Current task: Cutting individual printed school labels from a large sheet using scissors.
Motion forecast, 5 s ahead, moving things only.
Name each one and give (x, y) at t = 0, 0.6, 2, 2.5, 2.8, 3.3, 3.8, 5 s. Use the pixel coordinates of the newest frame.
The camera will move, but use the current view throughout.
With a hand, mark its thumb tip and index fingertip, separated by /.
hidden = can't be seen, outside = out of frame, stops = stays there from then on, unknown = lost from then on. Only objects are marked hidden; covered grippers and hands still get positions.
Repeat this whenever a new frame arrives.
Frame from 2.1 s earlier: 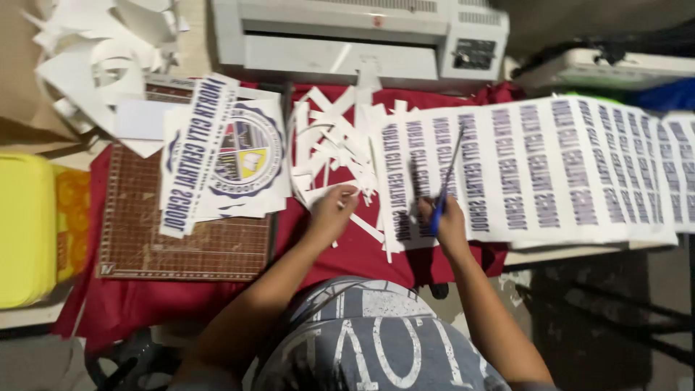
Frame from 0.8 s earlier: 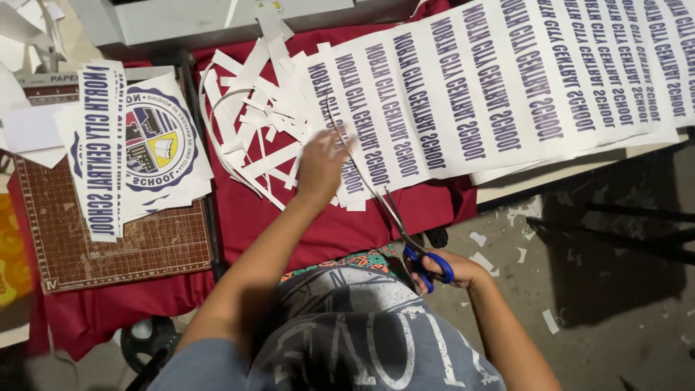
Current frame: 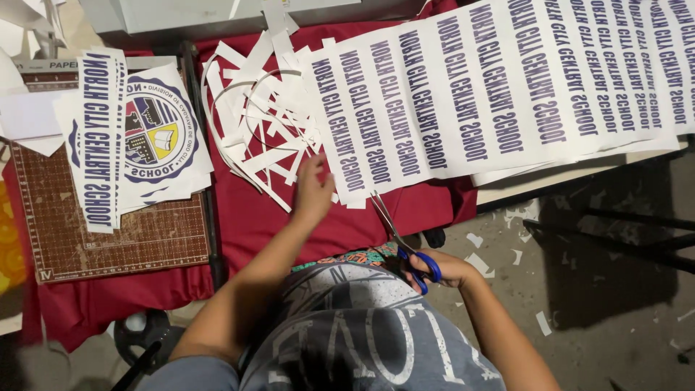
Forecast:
blue-handled scissors: (400, 242) (403, 239) (394, 223) (390, 212) (388, 212) (390, 201) (389, 193) (381, 169)
large sheet of printed school labels: (495, 87) (503, 89) (509, 95) stops
left hand: (331, 177)/(323, 155) (357, 173)/(356, 153) (360, 181)/(360, 154) (362, 186)/(362, 158) (361, 186)/(361, 159) (362, 189)/(364, 162) (365, 189)/(366, 162) (355, 169)/(350, 137)
right hand: (414, 257)/(410, 278) (414, 250)/(405, 264) (402, 235)/(395, 250) (395, 220)/(390, 235) (389, 222)/(389, 235) (385, 210)/(383, 223) (384, 193)/(381, 211) (382, 172)/(379, 196)

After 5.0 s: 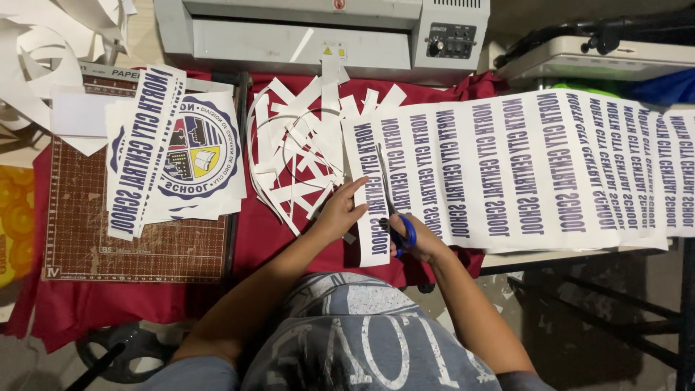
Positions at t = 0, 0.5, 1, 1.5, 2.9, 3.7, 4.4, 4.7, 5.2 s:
blue-handled scissors: (392, 212) (388, 205) (388, 195) (385, 185) (402, 162) (388, 213) (409, 248) (410, 232) (407, 226)
school name label strip: (369, 190) (367, 184) (366, 183) (366, 185) (307, 167) (324, 198) (338, 189) (342, 185) (342, 178)
left hand: (368, 207)/(369, 178) (363, 187)/(361, 162) (364, 191)/(364, 165) (361, 193)/(362, 166) (334, 214)/(341, 199) (354, 181)/(360, 186) (355, 194)/(368, 199) (356, 190)/(370, 197) (354, 185)/(367, 191)
right hand: (393, 215)/(386, 236) (389, 209)/(382, 228) (386, 198)/(380, 216) (384, 187)/(379, 211) (388, 173)/(383, 170) (395, 218)/(378, 231) (422, 262)/(398, 270) (424, 246)/(400, 253) (421, 238)/(396, 246)

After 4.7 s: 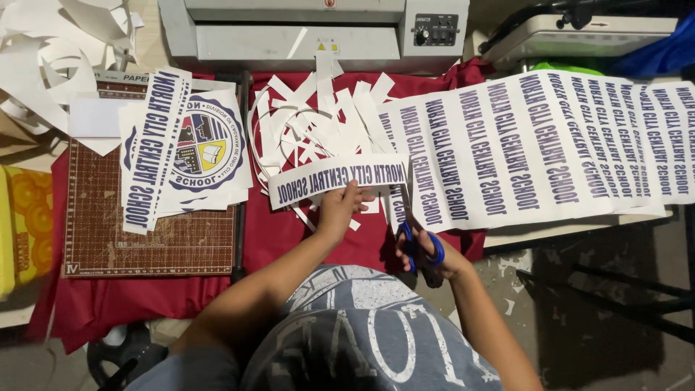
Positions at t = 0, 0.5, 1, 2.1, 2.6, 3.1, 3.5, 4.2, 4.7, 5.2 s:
blue-handled scissors: (409, 219) (405, 213) (403, 211) (407, 174) (390, 177) (391, 226) (385, 217) (381, 215) stops
school name label strip: (339, 178) (338, 171) (336, 169) (362, 156) (348, 156) (336, 133) (346, 126) (347, 129) (355, 144) (359, 154)
left hand: (353, 181)/(367, 188) (351, 176)/(364, 182) (348, 174)/(361, 180) (359, 178)/(362, 183) (352, 186)/(337, 153) (345, 157)/(344, 118) (360, 161)/(359, 120) (359, 162)/(360, 122) (368, 182)/(363, 135) (372, 194)/(366, 148)
right hand: (424, 231)/(400, 241) (420, 223)/(396, 234) (411, 222)/(393, 233) (391, 192)/(389, 191) (371, 194)/(377, 189) (402, 248)/(381, 238) (398, 244)/(378, 241) (381, 241)/(379, 242) (382, 230)/(375, 238) (381, 225)/(370, 234)

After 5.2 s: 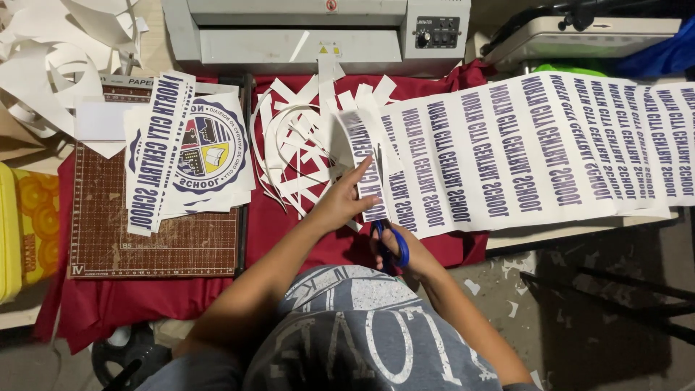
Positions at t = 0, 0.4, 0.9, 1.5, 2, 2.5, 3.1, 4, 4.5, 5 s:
blue-handled scissors: (386, 217) (384, 219) (387, 219) (392, 216) (387, 216) (380, 211) (380, 215) (377, 216) (382, 202) (381, 193)
school name label strip: (364, 160) (364, 162) (369, 169) (375, 176) (372, 173) (360, 167) (358, 168) (361, 177) (367, 179) (366, 185)
left hand: (376, 200)/(370, 154) (375, 203)/(369, 158) (379, 216)/(377, 172) (381, 224)/(383, 180) (388, 213)/(383, 168) (438, 238)/(439, 188) (338, 134)/(343, 143) (359, 150)/(358, 146) (366, 162)/(366, 168) (366, 171)/(368, 168)
right hand: (385, 231)/(374, 240) (375, 234)/(375, 243) (379, 229)/(373, 239) (388, 222)/(373, 233) (379, 222)/(371, 234) (372, 215)/(369, 230) (376, 228)/(372, 237) (367, 223)/(356, 229) (379, 212)/(360, 215) (381, 202)/(362, 209)

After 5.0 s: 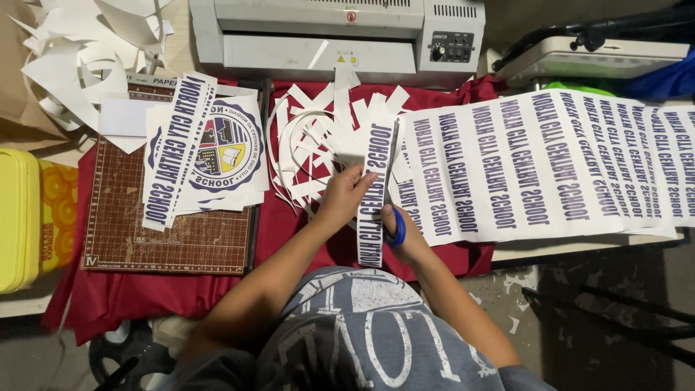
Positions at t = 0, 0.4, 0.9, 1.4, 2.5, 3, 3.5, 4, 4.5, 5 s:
blue-handled scissors: (388, 198) (381, 192) (411, 144) (420, 130) (363, 196) (369, 190) (360, 190) (348, 186) (416, 201) (478, 241)
school name label strip: (374, 189) (363, 192) (328, 213) (320, 165) (297, 141) (299, 128) (161, 71) (175, 151) (211, 161) (211, 161)
left hand: (374, 175)/(377, 172) (366, 180)/(369, 176) (340, 201)/(334, 204) (298, 168)/(321, 182) (342, 139)/(344, 135) (341, 126)/(343, 126) (190, 126)/(196, 99) (171, 216)/(162, 189) (356, 200)/(353, 187) (410, 198)/(416, 174)
right hand: (388, 206)/(369, 213) (380, 203)/(363, 211) (388, 164)/(391, 162) (386, 144)/(393, 141) (368, 232)/(354, 220) (360, 214)/(359, 222) (356, 205)/(353, 220) (343, 201)/(344, 214) (398, 214)/(406, 221) (452, 252)/(468, 257)

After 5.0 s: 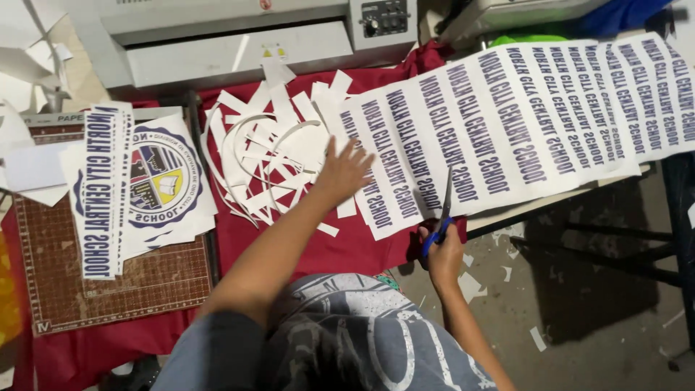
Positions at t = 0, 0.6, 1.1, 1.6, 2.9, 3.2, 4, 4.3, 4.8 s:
blue-handled scissors: (445, 213) (454, 207) (430, 201) (442, 213) (408, 253) (390, 252) (366, 244) (364, 243) (359, 234)
large sheet of printed school labels: (500, 126) (506, 119) (504, 119) (507, 124) (485, 121) stops
left hand: (372, 180)/(374, 154) (346, 183)/(339, 167) (361, 191)/(352, 169) (366, 157)/(370, 160) (323, 128)/(325, 131) (312, 123)/(317, 129) (311, 138)/(308, 138) (311, 139)/(308, 143) (317, 146)/(310, 143)
right hand: (421, 227)/(438, 230) (430, 205)/(437, 210) (404, 201)/(412, 205) (414, 212)/(422, 215) (445, 266)/(410, 290) (422, 263)/(401, 279) (380, 249)/(370, 275) (377, 248)/(368, 274) (373, 239)/(358, 268)

